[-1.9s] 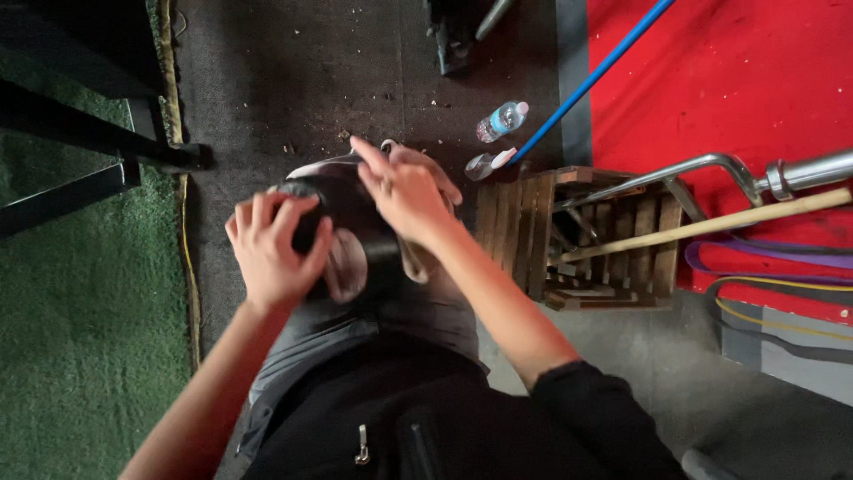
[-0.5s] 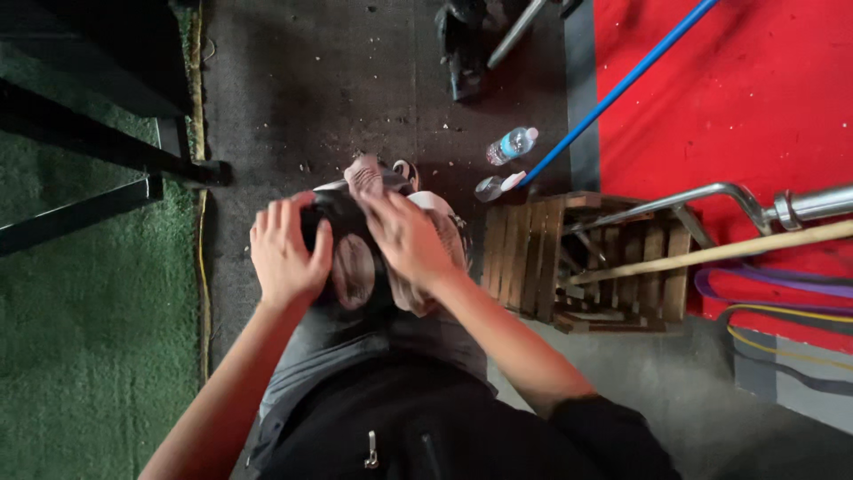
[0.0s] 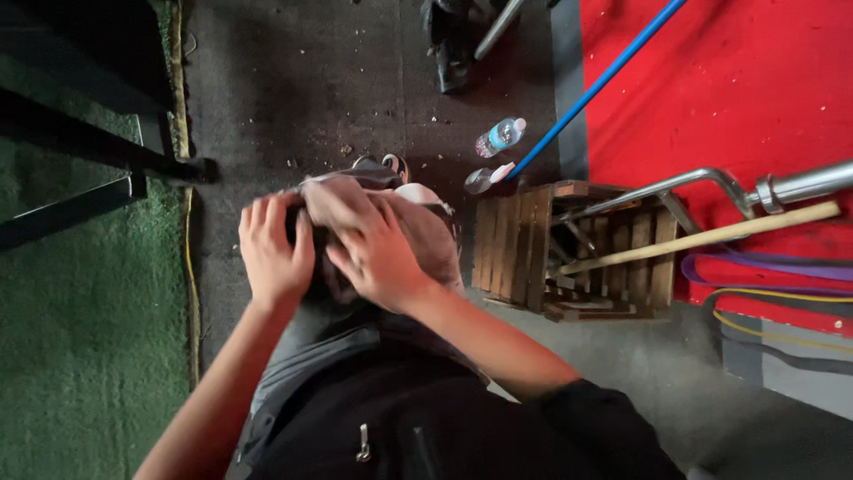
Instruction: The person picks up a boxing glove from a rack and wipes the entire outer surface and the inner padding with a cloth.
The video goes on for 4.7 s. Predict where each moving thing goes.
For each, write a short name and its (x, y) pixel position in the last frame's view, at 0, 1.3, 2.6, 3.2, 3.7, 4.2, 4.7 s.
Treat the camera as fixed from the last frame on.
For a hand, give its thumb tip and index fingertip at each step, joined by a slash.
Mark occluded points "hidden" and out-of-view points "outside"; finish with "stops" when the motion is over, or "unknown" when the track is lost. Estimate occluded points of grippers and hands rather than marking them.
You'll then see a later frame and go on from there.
black boxing glove: (341, 253) (338, 258) (338, 250) (334, 241) stops
pink ribbed cloth: (389, 227) (367, 239) (374, 235) (377, 216) (378, 219) (375, 214) (381, 227)
left hand: (306, 221)/(302, 209) (303, 248)/(280, 205) (299, 226)/(289, 212) (290, 184)/(295, 181) (285, 197)/(293, 189) (277, 192)/(287, 181) (277, 214)/(294, 196)
right hand: (329, 256)/(327, 231) (289, 208)/(270, 196) (287, 176)/(290, 175) (318, 239)/(307, 198) (313, 221)/(300, 193) (313, 221)/(298, 184) (320, 192)/(311, 177)

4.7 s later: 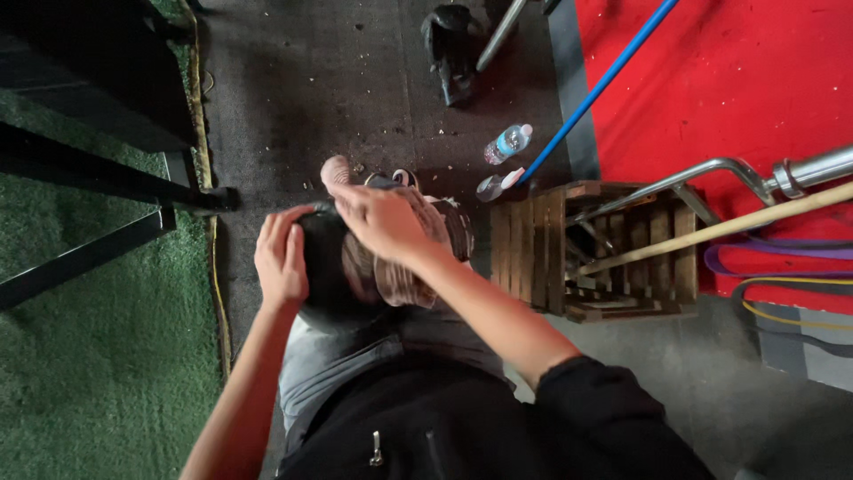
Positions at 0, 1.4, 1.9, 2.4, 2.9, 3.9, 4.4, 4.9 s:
black boxing glove: (355, 259) (362, 247) (372, 260) (366, 248) (375, 260) (359, 252) (354, 250) (350, 248)
pink ribbed cloth: (397, 240) (386, 256) (382, 246) (378, 248) (373, 250) (359, 245) (359, 235) (356, 259)
left hand: (298, 235)/(314, 217) (273, 214)/(294, 228) (276, 252)/(302, 263) (285, 234)/(287, 230) (285, 256)/(308, 267) (258, 258)/(292, 272) (279, 262)/(299, 278) (280, 268)/(303, 293)
right hand: (338, 211)/(329, 197) (346, 331)/(325, 311) (303, 266)/(288, 237) (320, 303)/(293, 282) (297, 271)/(283, 244) (310, 284)/(289, 248) (333, 255)/(323, 237) (332, 313)/(304, 287)

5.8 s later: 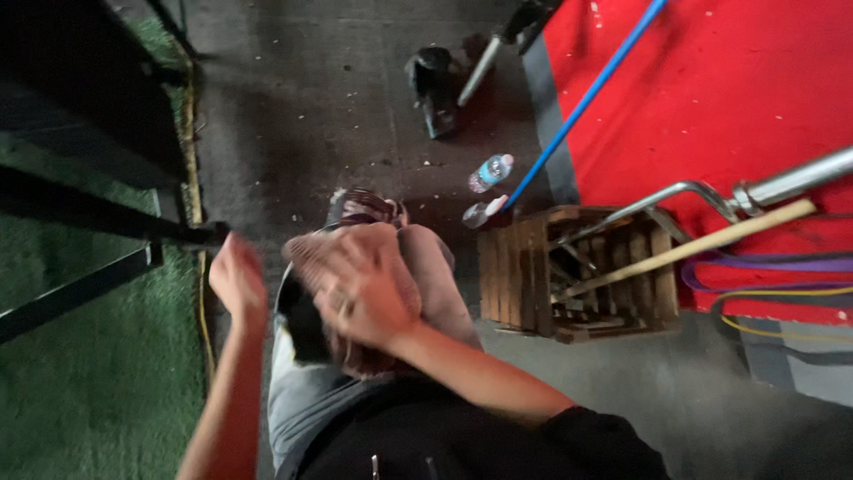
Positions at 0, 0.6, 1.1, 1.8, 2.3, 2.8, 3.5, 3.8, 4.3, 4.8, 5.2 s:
black boxing glove: (336, 280) (336, 277) (303, 303) (272, 314) (252, 352) (284, 313) (400, 350) (412, 339) (424, 330) (408, 336) (403, 327)
pink ribbed cloth: (360, 288) (337, 304) (355, 278) (325, 302) (340, 320) (375, 268) (461, 310) (462, 295) (464, 322) (458, 322) (437, 307)
left hand: (241, 238)/(269, 268) (361, 238)/(370, 238) (267, 232)/(285, 243) (245, 276)/(245, 269) (177, 362)/(180, 345) (207, 343)/(200, 317) (362, 428)/(321, 317) (465, 413)/(427, 352) (475, 402)/(436, 368) (456, 416)/(427, 377) (447, 389)/(386, 326)
right hand: (322, 306)/(319, 284) (325, 384)/(290, 370) (345, 255)/(339, 238) (329, 335)/(312, 315) (378, 314)/(332, 272) (401, 234)/(394, 231) (458, 280)/(461, 293) (484, 268)/(476, 270) (462, 319)/(436, 313) (440, 348)/(423, 328) (422, 352)/(411, 306)

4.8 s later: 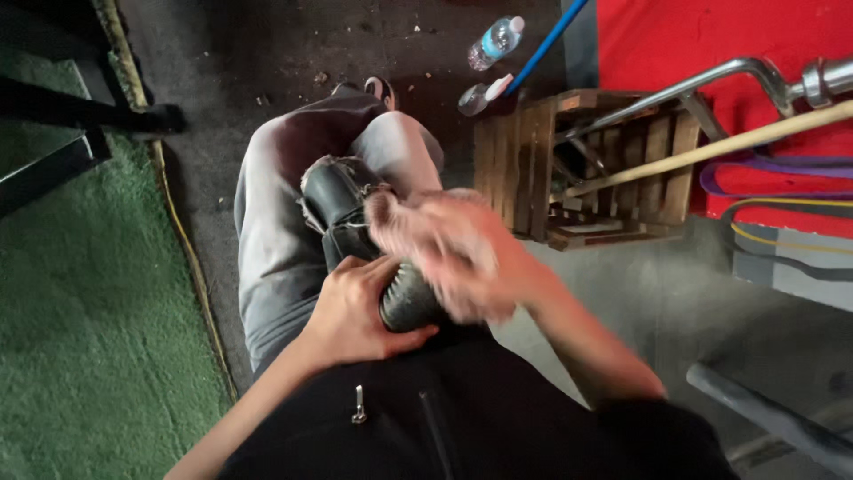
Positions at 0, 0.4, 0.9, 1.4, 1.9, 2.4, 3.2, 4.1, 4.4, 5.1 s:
black boxing glove: (378, 256) (373, 245) (390, 258) (349, 228) (307, 183) (285, 181) (243, 156) (226, 211) (219, 135) (183, 166)
pink ribbed cloth: (435, 248) (408, 229) (452, 222) (406, 189) (335, 78) (361, 178) (393, 161) (234, 100) (232, 171) (278, 92)
left hand: (432, 343)/(401, 301) (423, 315)/(354, 244) (410, 333)/(383, 296) (378, 263)/(363, 263) (303, 190)/(305, 212) (279, 213)/(279, 221) (139, 176)/(187, 159) (177, 147)/(132, 89) (167, 47)/(186, 26) (105, 81)/(114, 53)
right hand: (410, 280)/(391, 253) (389, 284)/(375, 228) (448, 187)/(446, 196) (403, 275)/(360, 205) (301, 105)/(316, 98) (386, 276)/(334, 237) (343, 253)/(319, 225) (245, 134)/(219, 78) (275, 217)/(261, 170) (309, 150)/(295, 116)

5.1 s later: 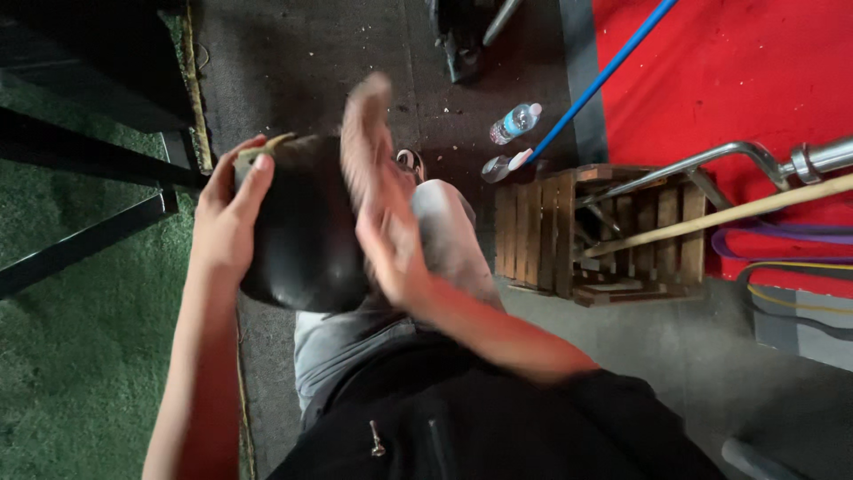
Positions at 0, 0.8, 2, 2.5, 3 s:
black boxing glove: (304, 224) (335, 222) (321, 233) (316, 279) (315, 338)
pink ribbed cloth: (371, 168) (397, 197) (396, 182) (385, 216) (350, 242)
left hand: (270, 162)/(267, 141) (319, 177)/(262, 136) (298, 192)/(265, 148) (292, 271)/(256, 195) (317, 302)/(291, 241)
right hand: (390, 212)/(380, 186) (421, 183)/(402, 170) (399, 223)/(391, 224) (401, 218)/(383, 236) (393, 323)/(353, 302)

